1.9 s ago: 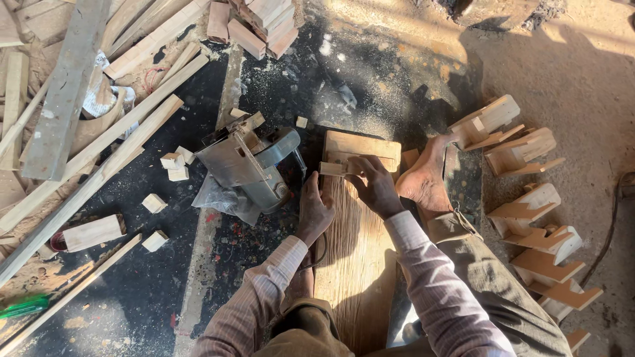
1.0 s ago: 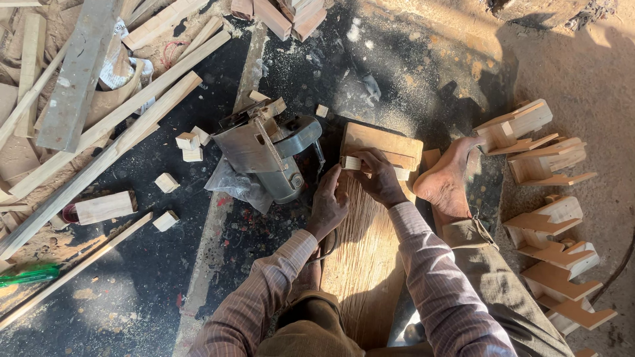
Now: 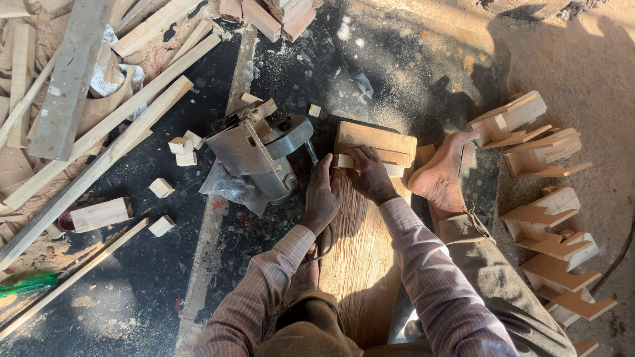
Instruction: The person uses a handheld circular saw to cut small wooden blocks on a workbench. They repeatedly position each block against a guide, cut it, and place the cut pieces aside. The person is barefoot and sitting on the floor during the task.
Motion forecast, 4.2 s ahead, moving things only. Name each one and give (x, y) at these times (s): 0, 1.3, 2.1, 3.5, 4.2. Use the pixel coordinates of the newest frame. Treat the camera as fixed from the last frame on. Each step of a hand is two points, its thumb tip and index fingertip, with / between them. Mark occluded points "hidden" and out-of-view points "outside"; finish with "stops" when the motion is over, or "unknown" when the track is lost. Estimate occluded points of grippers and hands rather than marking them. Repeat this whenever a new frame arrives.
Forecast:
small wooden template block: (344, 161) hidden hidden hidden (297, 233)
pencil: hidden hidden (410, 208) (388, 214) hidden
left hand: (338, 178)/(330, 153) (335, 172)/(348, 157) (337, 168)/(348, 156) (338, 168)/(348, 157) (299, 243)/(297, 228)
right hand: (341, 171)/(344, 153) (418, 256)/(433, 243) (412, 223)/(414, 206) (399, 223)/(396, 213) (408, 273)/(414, 269)

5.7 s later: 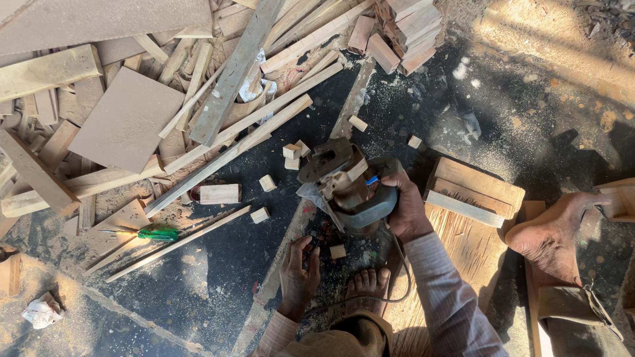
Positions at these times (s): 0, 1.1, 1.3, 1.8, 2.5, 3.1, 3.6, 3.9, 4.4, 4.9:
handheld circular saw: (349, 188) (465, 300) (470, 304) (459, 310) (458, 309) (467, 243) (455, 240) (451, 239) stops
short pale wooden strip: (464, 209) (464, 209) (464, 209) (464, 209) (455, 204) (422, 192) stops
small wooden cube: (260, 215) hidden hidden (297, 164) hidden hidden hidden hidden hidden hidden
left hand: (316, 251)/(309, 240) (267, 215)/(264, 201) (277, 191)/(273, 175) (311, 184)/(307, 169) (426, 192)/(423, 182) (417, 187)/(413, 181) stops
right hand: (385, 179)/(381, 163) (507, 319)/(511, 289) (513, 330)/(512, 300) (511, 323)/(500, 320) (501, 321)/(496, 322) (482, 250)/(485, 244) (460, 248)/(463, 245) (459, 242)/(462, 243) (455, 244)/(458, 248) (454, 244)/(458, 246)

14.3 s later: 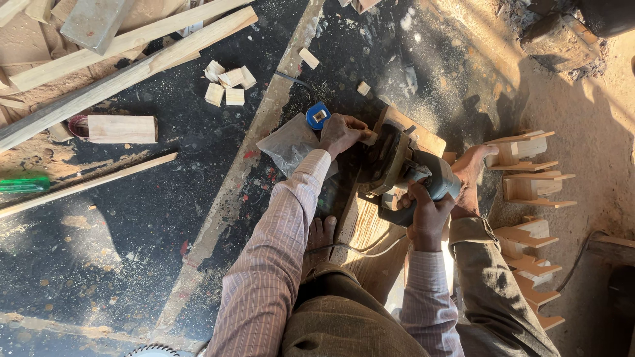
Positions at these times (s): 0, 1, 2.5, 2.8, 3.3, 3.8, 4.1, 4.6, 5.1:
handheld circular saw: (406, 173) (409, 176) (410, 165) (415, 160) (423, 175) (433, 196) (420, 186) (371, 173) (244, 170)
short pale wooden strip: (368, 137) (368, 137) hidden hidden hidden hidden hidden hidden (398, 153)
small cut wooden block: hidden hidden (367, 138) (365, 139) (353, 128) (303, 126) (222, 123) (174, 118) (174, 118)
left hand: (371, 135)/(366, 129) (370, 135)/(365, 129) (371, 134)/(366, 127) (369, 135)/(365, 127) (351, 130)/(347, 123) (306, 138)/(296, 129) (226, 135)/(209, 128) (199, 260)/(184, 248) (201, 258)/(185, 248)
right hand: (412, 183)/(418, 185) (412, 185)/(417, 182) (415, 176)/(418, 175) (416, 171)/(421, 172) (436, 182)/(450, 168) (460, 204)/(464, 203) (450, 195)/(452, 191) (404, 178)/(403, 182) (277, 155)/(278, 152)

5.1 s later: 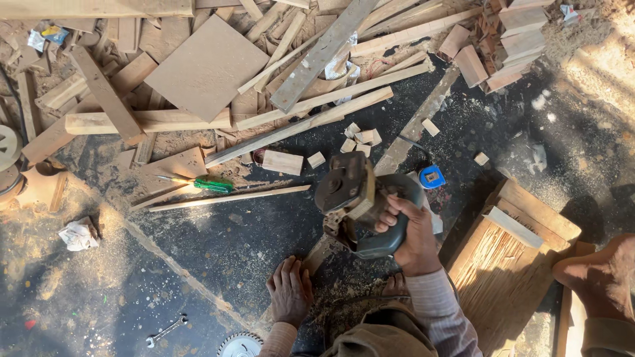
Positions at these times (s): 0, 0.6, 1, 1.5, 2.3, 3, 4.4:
handheld circular saw: (365, 205) (368, 183) (377, 173) (383, 171) stops
small wooden template block: (387, 249) (387, 249) (387, 249) (387, 249) (459, 234) (505, 216) (499, 217)
left hand: (306, 274)/(296, 262) (306, 273)/(296, 262) (305, 274)/(296, 262) (306, 273)/(297, 261) (313, 268)/(305, 259) (482, 227)/(484, 206) (487, 222)/(488, 215)
right hand: (394, 198)/(395, 197) (405, 163)/(405, 167) (418, 154)/(412, 156) (453, 169)/(445, 169) (464, 248)/(474, 239) (504, 224)/(517, 210) (496, 224)/(509, 210)

